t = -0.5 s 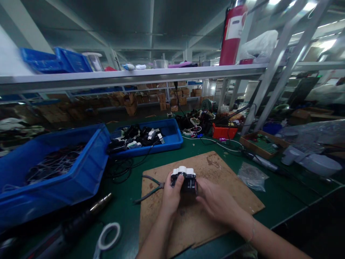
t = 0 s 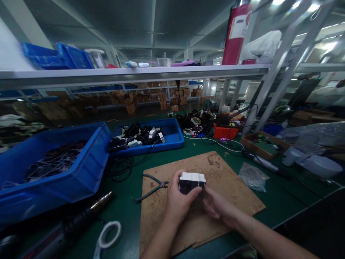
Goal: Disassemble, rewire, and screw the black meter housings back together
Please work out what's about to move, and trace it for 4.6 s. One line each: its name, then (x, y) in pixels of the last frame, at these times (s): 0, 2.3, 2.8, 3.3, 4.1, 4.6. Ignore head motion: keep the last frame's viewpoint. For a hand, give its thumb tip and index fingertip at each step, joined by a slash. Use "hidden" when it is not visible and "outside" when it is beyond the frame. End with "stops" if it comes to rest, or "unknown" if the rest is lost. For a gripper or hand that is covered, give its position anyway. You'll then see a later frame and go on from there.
black and white meter housing: (191, 183) hidden hidden (176, 177) (179, 170) (180, 149)

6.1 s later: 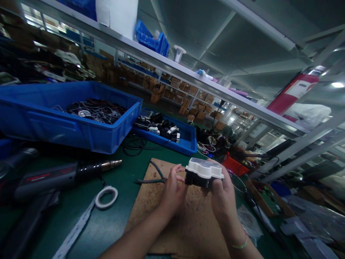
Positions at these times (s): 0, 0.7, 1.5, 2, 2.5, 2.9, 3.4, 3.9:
black and white meter housing: (204, 173) (202, 189) (201, 197) (204, 200) (203, 201) (202, 197) (205, 199) (204, 202)
left hand: (190, 177)/(181, 166) (202, 202)/(200, 177) (209, 208)/(205, 186) (212, 213)/(209, 189) (213, 212)/(208, 192) (212, 211)/(200, 175) (210, 207)/(208, 187) (210, 211)/(211, 192)
right hand: (215, 177)/(210, 163) (203, 192)/(207, 179) (211, 194)/(204, 190) (214, 197)/(208, 192) (212, 199)/(205, 194) (216, 194)/(204, 190) (220, 196)/(207, 191) (214, 202)/(208, 195)

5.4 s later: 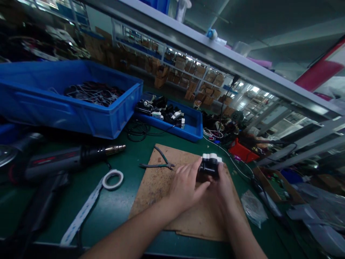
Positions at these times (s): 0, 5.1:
black and white meter housing: (211, 165) (193, 123)
left hand: (208, 184)/(203, 160) (129, 208)/(131, 202)

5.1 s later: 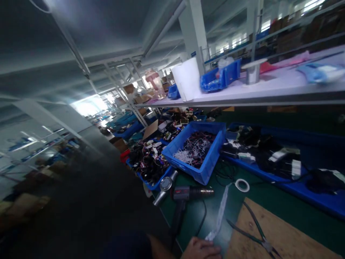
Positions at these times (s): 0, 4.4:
left hand: outside/(220, 258) (78, 220)/(93, 196)

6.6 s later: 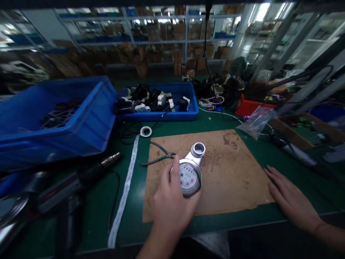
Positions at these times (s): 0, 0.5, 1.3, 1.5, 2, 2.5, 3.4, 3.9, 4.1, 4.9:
silver water meter with white dial: (190, 171) (192, 177) (193, 168) (194, 167) (193, 166) (191, 166) (192, 167) (192, 167) (193, 168) (203, 185)
left hand: (196, 183)/(177, 156) (191, 190)/(181, 169) (181, 171)/(183, 168) (183, 165)/(185, 161) (183, 165)/(187, 161) (181, 167)/(187, 161) (178, 170)/(189, 164) (176, 170)/(190, 163) (183, 169)/(188, 163) (205, 188)/(196, 171)
right hand: (270, 185)/(264, 170) (269, 182)/(267, 164) (189, 193)/(195, 152) (191, 188)/(195, 150) (192, 187)/(193, 151) (191, 187)/(191, 153) (194, 186)/(193, 153) (194, 184)/(194, 154) (194, 185)/(194, 155) (212, 215)/(203, 170)

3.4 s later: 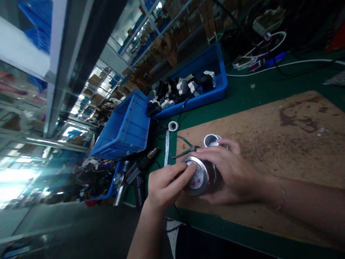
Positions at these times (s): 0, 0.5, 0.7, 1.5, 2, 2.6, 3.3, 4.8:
silver water meter with white dial: (200, 172) (199, 171) (201, 172) (207, 199) (208, 201) (211, 198) (209, 196) (205, 194)
left hand: (184, 173)/(195, 168) (183, 173)/(195, 167) (190, 173)/(194, 167) (215, 203)/(199, 180) (217, 198)/(199, 177) (214, 193)/(201, 178) (212, 201)/(193, 175) (221, 208)/(222, 208)
right hand: (203, 195)/(196, 156) (202, 193)/(196, 158) (203, 194)/(199, 159) (220, 243)/(204, 182) (218, 247)/(201, 179) (220, 237)/(203, 178) (208, 209)/(197, 173) (216, 194)/(192, 183)

